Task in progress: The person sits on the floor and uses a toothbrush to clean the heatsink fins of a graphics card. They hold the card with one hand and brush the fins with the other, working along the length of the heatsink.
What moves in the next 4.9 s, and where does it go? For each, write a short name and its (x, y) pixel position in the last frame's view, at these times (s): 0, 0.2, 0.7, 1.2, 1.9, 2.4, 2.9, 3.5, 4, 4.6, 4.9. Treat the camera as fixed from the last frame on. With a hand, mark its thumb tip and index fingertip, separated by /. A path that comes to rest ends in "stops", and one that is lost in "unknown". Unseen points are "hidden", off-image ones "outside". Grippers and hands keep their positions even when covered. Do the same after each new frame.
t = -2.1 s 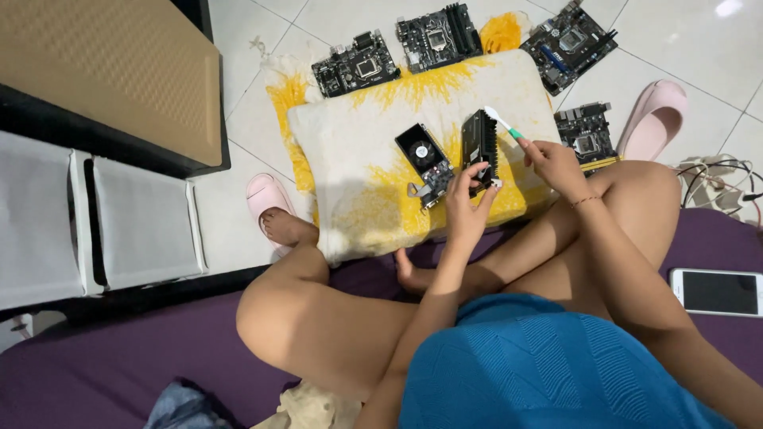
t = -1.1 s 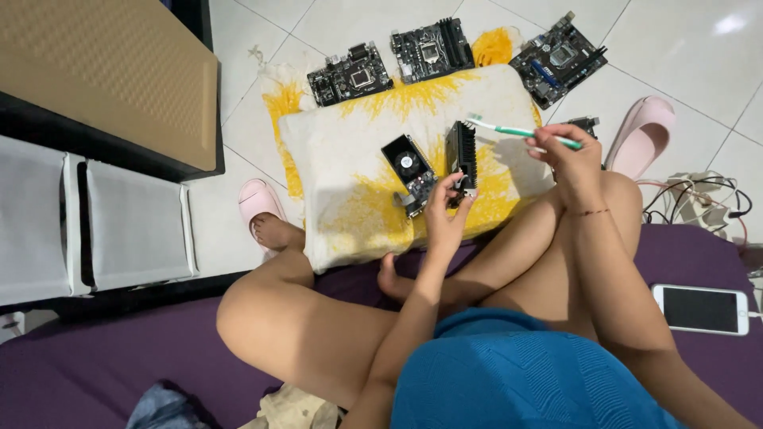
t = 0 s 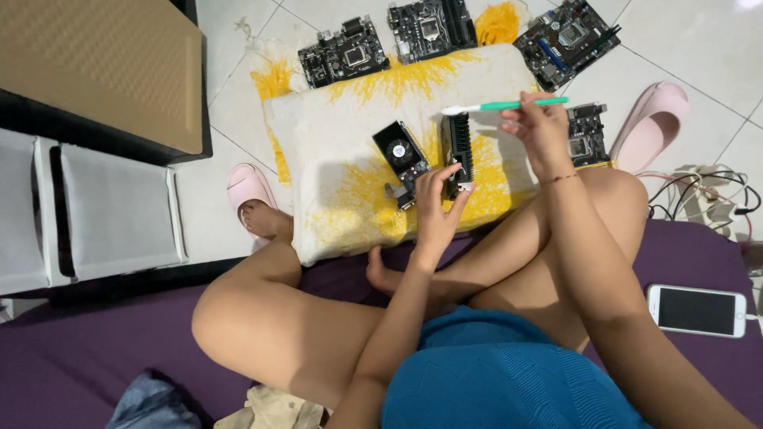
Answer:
green and white toothbrush: (505, 106) (521, 104) (503, 117) (527, 113) (501, 128) (529, 128) (509, 124) (531, 123) (516, 118) (516, 125) (515, 128)
right hand: (522, 95)/(527, 98) (539, 98)/(545, 99) (521, 109)/(526, 105) (545, 106)/(549, 102) (521, 119)/(524, 115) (548, 118)/(551, 114) (530, 115)/(532, 109) (551, 110)/(555, 109) (540, 110)/(543, 104) (537, 112)/(538, 107) (536, 115)/(536, 112)

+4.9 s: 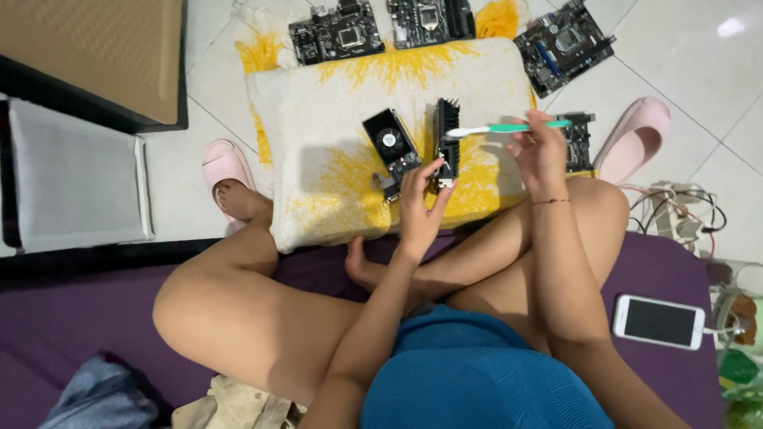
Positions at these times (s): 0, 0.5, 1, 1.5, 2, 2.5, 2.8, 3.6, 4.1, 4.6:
green and white toothbrush: (509, 127) (520, 119) (501, 131) (501, 135) (514, 136) (524, 132) (514, 139) (516, 135) (514, 144) (506, 144)
right hand: (531, 116)/(532, 113) (544, 110)/(546, 103) (525, 122)/(524, 114) (523, 123)/(525, 117) (535, 123)/(538, 116) (546, 120)/(550, 114) (534, 125)/(538, 117) (537, 119)/(540, 111) (532, 123)/(536, 117) (523, 124)/(526, 116)

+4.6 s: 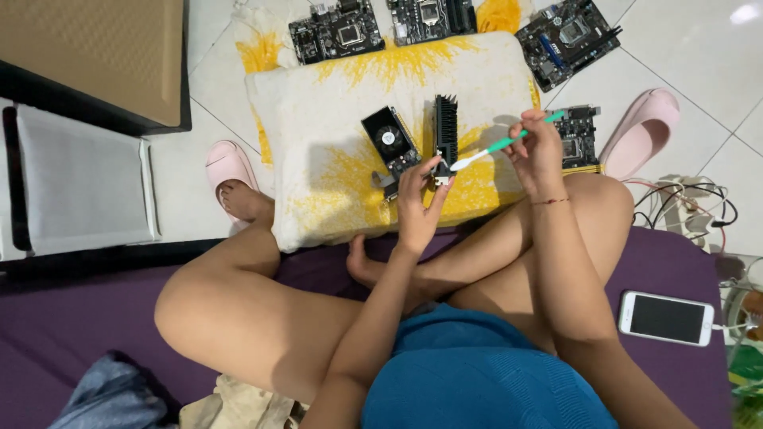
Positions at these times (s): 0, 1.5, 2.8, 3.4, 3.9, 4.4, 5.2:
green and white toothbrush: (507, 141) (526, 127) (507, 110) (506, 112) (524, 108) (528, 122) (537, 121)
right hand: (524, 120)/(526, 112) (550, 116)/(552, 114) (528, 107)/(530, 100) (526, 105)/(528, 99) (548, 104)/(551, 98) (552, 116)/(558, 112) (561, 111)/(568, 105)

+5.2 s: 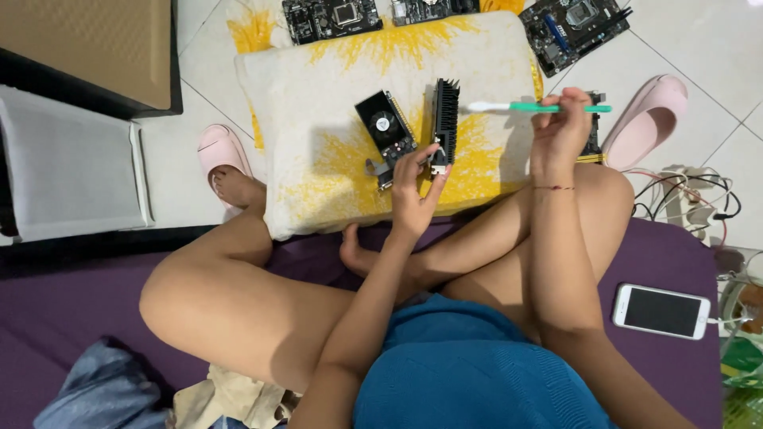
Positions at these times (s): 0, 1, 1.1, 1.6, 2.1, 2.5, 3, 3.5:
green and white toothbrush: (539, 107) (529, 108) (534, 103) (536, 105) (519, 110) (512, 109) (534, 113) (533, 108)
right hand: (564, 97)/(572, 90) (553, 97)/(559, 91) (561, 95)/(566, 90) (561, 97)/(567, 91) (544, 99)/(545, 91) (535, 98)/(533, 92) (556, 95)/(557, 88) (560, 95)/(563, 88)

